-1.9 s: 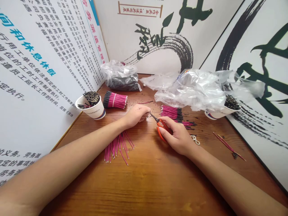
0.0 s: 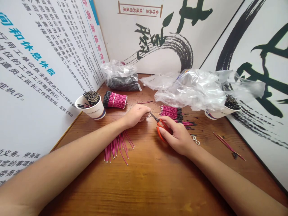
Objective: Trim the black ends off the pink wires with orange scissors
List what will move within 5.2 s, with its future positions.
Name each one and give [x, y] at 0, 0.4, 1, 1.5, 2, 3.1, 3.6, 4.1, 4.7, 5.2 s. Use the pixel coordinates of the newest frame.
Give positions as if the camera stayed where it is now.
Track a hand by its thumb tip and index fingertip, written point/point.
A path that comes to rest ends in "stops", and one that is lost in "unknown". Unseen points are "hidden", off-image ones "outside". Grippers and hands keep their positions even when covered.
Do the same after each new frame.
orange-handled scissors: [159, 122] [159, 122] [159, 122] [159, 122] [159, 122] [159, 123] [159, 122] [159, 122] [160, 121] [164, 120]
pink wire with black end: [149, 112] [149, 112] [149, 112] [149, 112] [149, 113] [149, 111] [145, 110] [149, 112] [149, 111] [147, 105]

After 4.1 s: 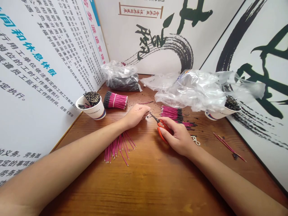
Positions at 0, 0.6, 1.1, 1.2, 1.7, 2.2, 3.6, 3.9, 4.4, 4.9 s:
orange-handled scissors: [159, 123] [160, 122] [165, 120] [165, 121] [163, 122] [159, 122] [158, 125] stops
pink wire with black end: [149, 112] [149, 111] [147, 105] [147, 106] [147, 109] [146, 112] [147, 116] stops
left hand: [151, 109]/[142, 114] [151, 108]/[142, 114] [146, 107]/[140, 111] [146, 111]/[141, 115] [142, 118]/[140, 119] [146, 113]/[143, 116] [148, 117]/[145, 119] [148, 117]/[145, 119] [144, 116]/[143, 116] [143, 115]/[142, 116]
right hand: [159, 129]/[157, 123] [160, 128]/[157, 122] [164, 126]/[160, 118] [164, 126]/[161, 118] [163, 127]/[159, 120] [161, 128]/[158, 120] [159, 130]/[156, 124] stops

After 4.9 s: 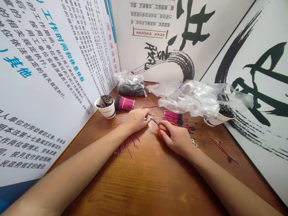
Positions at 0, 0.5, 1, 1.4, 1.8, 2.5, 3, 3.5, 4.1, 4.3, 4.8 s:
orange-handled scissors: [160, 126] [164, 124] [160, 133] [160, 133] [162, 133] [173, 124] [168, 123] [164, 122] stops
pink wire with black end: [149, 118] [150, 117] hidden hidden hidden [158, 120] [157, 117] [151, 109] [150, 111] [153, 112] [153, 114]
left hand: [148, 116]/[146, 117] [152, 119]/[151, 120] [160, 132]/[160, 132] [160, 133]/[160, 133] [160, 131]/[160, 132] [158, 121]/[157, 122] [155, 119]/[154, 121] [152, 112]/[150, 114] [153, 113]/[151, 113] [154, 115]/[155, 116] [156, 116]/[156, 120]
right hand: [161, 130]/[160, 126] [163, 129]/[162, 122] [162, 134]/[158, 131] [162, 134]/[159, 132] [163, 134]/[160, 132] [166, 123]/[170, 125] [163, 126]/[164, 121] [164, 126]/[161, 118] [165, 125]/[161, 116] [164, 126]/[160, 117] [163, 126]/[160, 118]

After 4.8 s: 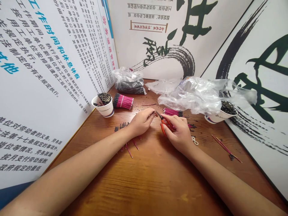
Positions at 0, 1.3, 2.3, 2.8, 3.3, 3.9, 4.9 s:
pink wire with black end: [153, 112] [154, 113] [153, 112] [157, 121] [159, 122] [157, 116] [157, 118]
left hand: [155, 114]/[156, 118] [153, 114]/[156, 115] [153, 114]/[155, 116] [155, 113]/[156, 114] [159, 116]/[159, 115] [148, 110]/[148, 108] [157, 112]/[157, 116]
right hand: [163, 124]/[160, 116] [164, 125]/[159, 116] [163, 124]/[159, 116] [163, 125]/[162, 120] [164, 127]/[162, 122] [164, 126]/[165, 120] [163, 125]/[164, 119]

